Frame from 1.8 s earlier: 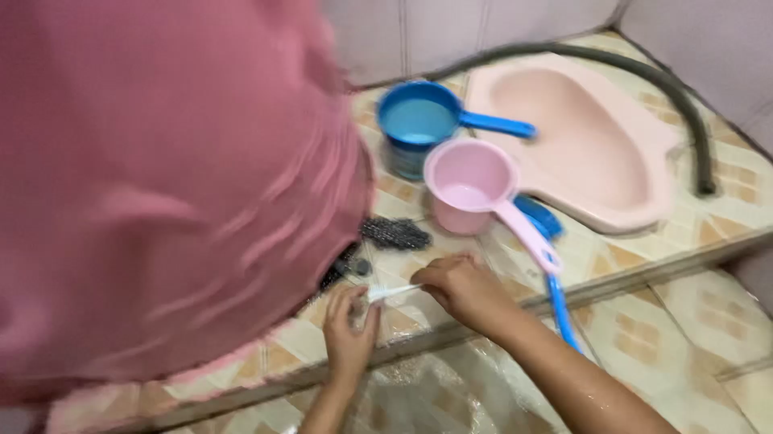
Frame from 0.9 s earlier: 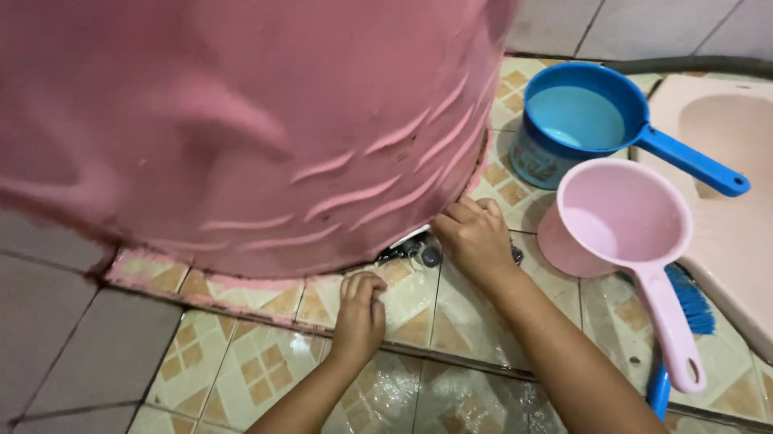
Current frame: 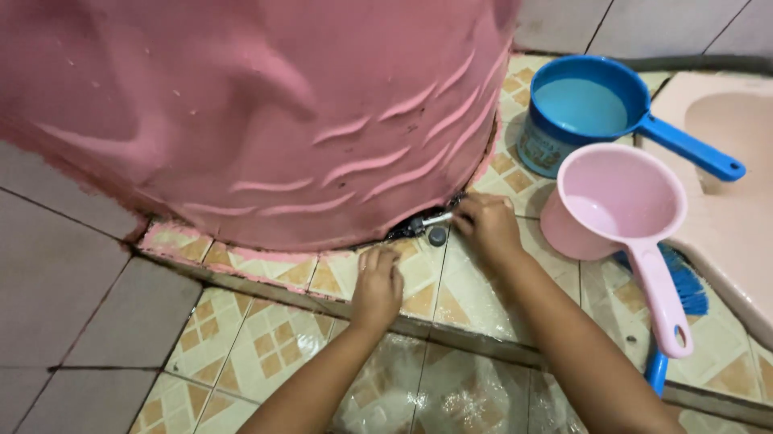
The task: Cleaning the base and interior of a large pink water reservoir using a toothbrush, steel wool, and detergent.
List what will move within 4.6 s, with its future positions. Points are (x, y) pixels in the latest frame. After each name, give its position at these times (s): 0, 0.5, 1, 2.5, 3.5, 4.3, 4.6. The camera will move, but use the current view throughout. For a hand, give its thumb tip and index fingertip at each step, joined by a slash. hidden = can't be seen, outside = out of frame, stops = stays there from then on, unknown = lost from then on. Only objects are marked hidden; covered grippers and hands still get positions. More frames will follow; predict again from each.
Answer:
white toothbrush: (444, 217) (443, 222) (418, 228) (442, 228) (424, 233) (410, 237) (415, 238)
small dark drain cap: (437, 236) (437, 236) (429, 275) (379, 256) (385, 257) (364, 255) (345, 254)
steel wool scourer: (467, 200) (478, 194) (484, 212) (509, 199) (513, 206) (497, 213) (498, 207)
left hand: (394, 272)/(396, 256) (386, 273)/(379, 251) (433, 294)/(440, 283) (373, 262)/(369, 244) (379, 264)/(378, 244) (361, 259)/(352, 245) (343, 258)/(333, 246)
right hand: (457, 217)/(463, 213) (446, 223)/(456, 218) (430, 232)/(436, 225) (452, 231)/(456, 228) (440, 235)/(445, 230) (420, 239)/(426, 237) (423, 243)/(426, 237)

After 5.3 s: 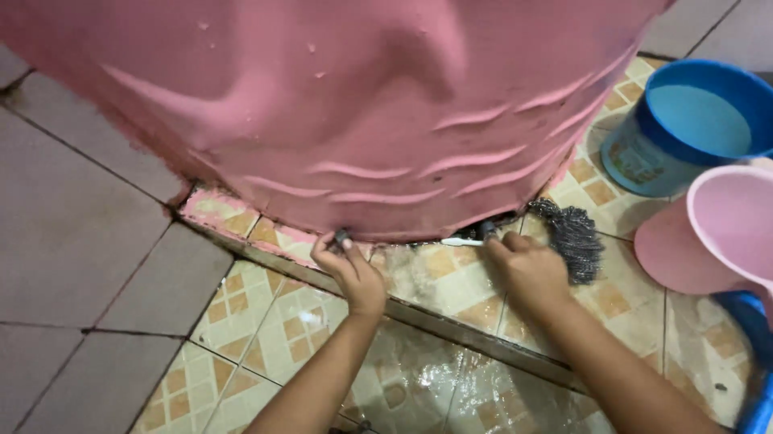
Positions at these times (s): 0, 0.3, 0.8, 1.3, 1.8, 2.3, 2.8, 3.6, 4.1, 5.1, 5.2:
white toothbrush: (475, 242) (445, 243) (469, 242) (552, 218) (538, 217) (532, 214) (540, 214) (514, 216) (506, 217) (528, 211) (527, 211)
small dark drain cap: (342, 237) (337, 235) (330, 231) (410, 242) (491, 253) (493, 243) (491, 244) (479, 255) (487, 248) (489, 241) (486, 239)
steel wool scourer: (574, 239) (535, 243) (562, 243) (603, 204) (619, 195) stops
left hand: (349, 241)/(337, 233) (342, 241)/(326, 231) (334, 237)/(317, 229) (427, 252)/(430, 238) (491, 263)/(496, 243) (492, 260)/(496, 243) (490, 263)/(495, 245) (482, 261)/(479, 240) (484, 270)/(499, 249) (484, 262)/(492, 241) (486, 262)/(495, 241)
right hand: (480, 260)/(477, 251) (458, 257)/(461, 250) (480, 259)/(481, 254) (561, 228)/(563, 229) (545, 227)/(549, 223) (540, 223)/(551, 218) (548, 222)/(559, 220) (533, 227)/(532, 212) (516, 223)/(527, 218) (538, 218)/(553, 215) (539, 220)/(556, 217)

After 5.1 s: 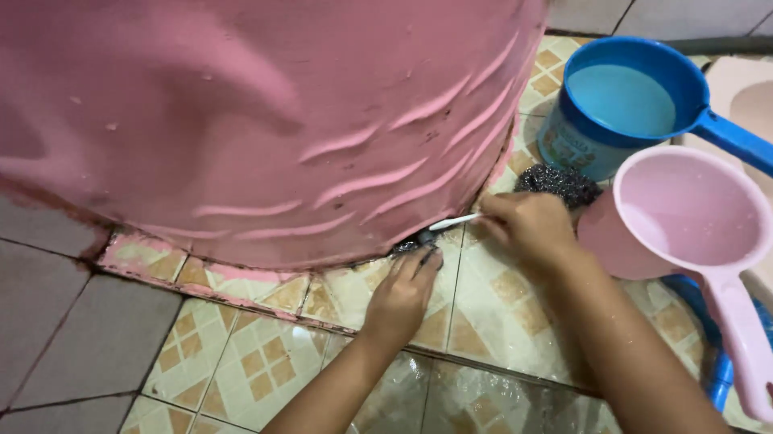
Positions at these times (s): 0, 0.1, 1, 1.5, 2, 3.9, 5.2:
white toothbrush: (465, 218) (463, 219) (433, 234) (467, 234) (465, 248) hidden hidden
small dark drain cap: (430, 254) (427, 253) (419, 260) (415, 257) (415, 260) hidden hidden
right hand: (476, 224)/(491, 220) (476, 227)/(494, 222) (447, 238)/(460, 230) (478, 238)/(485, 232) (477, 251)/(480, 244) unknown

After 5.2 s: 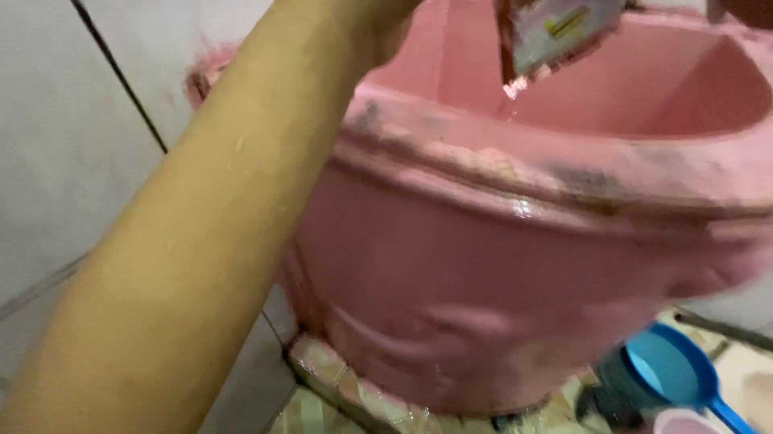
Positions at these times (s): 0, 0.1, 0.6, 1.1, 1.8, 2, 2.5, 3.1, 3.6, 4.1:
white toothbrush: hidden (764, 157) (598, 406) outside outside outside outside (530, 425) (549, 429) (539, 428)
pink detergent sachet: (556, 34) (609, 171) (569, 431) outside outside outside outside outside outside outside
left hand: outside (599, 144)/(584, 118) outside outside outside outside outside outside outside outside
right hand: (571, 36)/(563, 16) (596, 148)/(583, 120) (573, 429)/(561, 404) outside outside outside outside (539, 433)/(541, 430) outside/(559, 432) outside/(547, 425)

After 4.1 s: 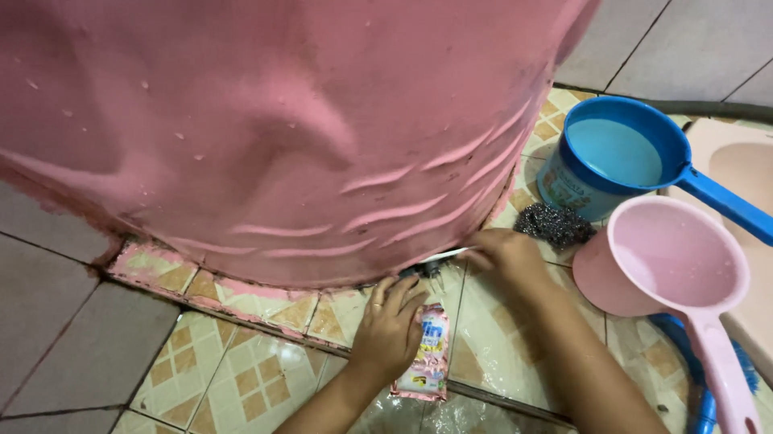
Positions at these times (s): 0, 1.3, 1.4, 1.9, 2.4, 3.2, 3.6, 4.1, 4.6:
white toothbrush: (452, 253) (426, 261) (448, 249) (443, 270) (438, 265) (459, 258) (439, 260) (465, 252) (472, 244)
small dark drain cap: (406, 276) (392, 293) stops
left hand: (417, 317)/(422, 295) (417, 322)/(414, 309) stops
right hand: (460, 259)/(461, 247) (453, 259)/(453, 251) (453, 259)/(460, 253) (454, 272)/(468, 269) (451, 266)/(467, 265) (447, 267)/(459, 258) (447, 263)/(462, 254) (468, 255)/(486, 253) (480, 247)/(501, 247)

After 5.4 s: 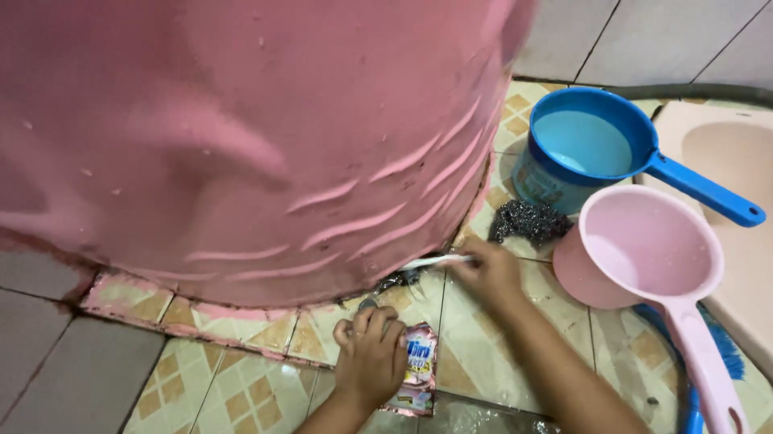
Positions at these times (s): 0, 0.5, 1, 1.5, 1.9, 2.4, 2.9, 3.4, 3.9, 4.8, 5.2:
white toothbrush: (444, 259) (446, 261) (451, 248) (426, 278) (444, 265) (424, 276) (465, 247) (467, 244) (459, 246) (449, 255) (409, 272)
left hand: (401, 343)/(401, 332) (400, 331)/(400, 295) (398, 323)/(396, 291) (406, 325)/(402, 293) (403, 324)/(399, 294) (403, 324)/(400, 295) (409, 329)/(412, 295) (410, 329)/(414, 296) (411, 328)/(414, 298) (412, 336)/(410, 316) (418, 351)/(415, 334)
right hand: (445, 264)/(454, 259) (446, 267)/(453, 263) (464, 260)/(466, 248) (438, 282)/(449, 271) (444, 277)/(452, 270) (434, 281)/(446, 274) (476, 252)/(487, 249) (463, 256)/(469, 248) (470, 251)/(478, 244) (459, 260)/(464, 254) (429, 276)/(431, 266)

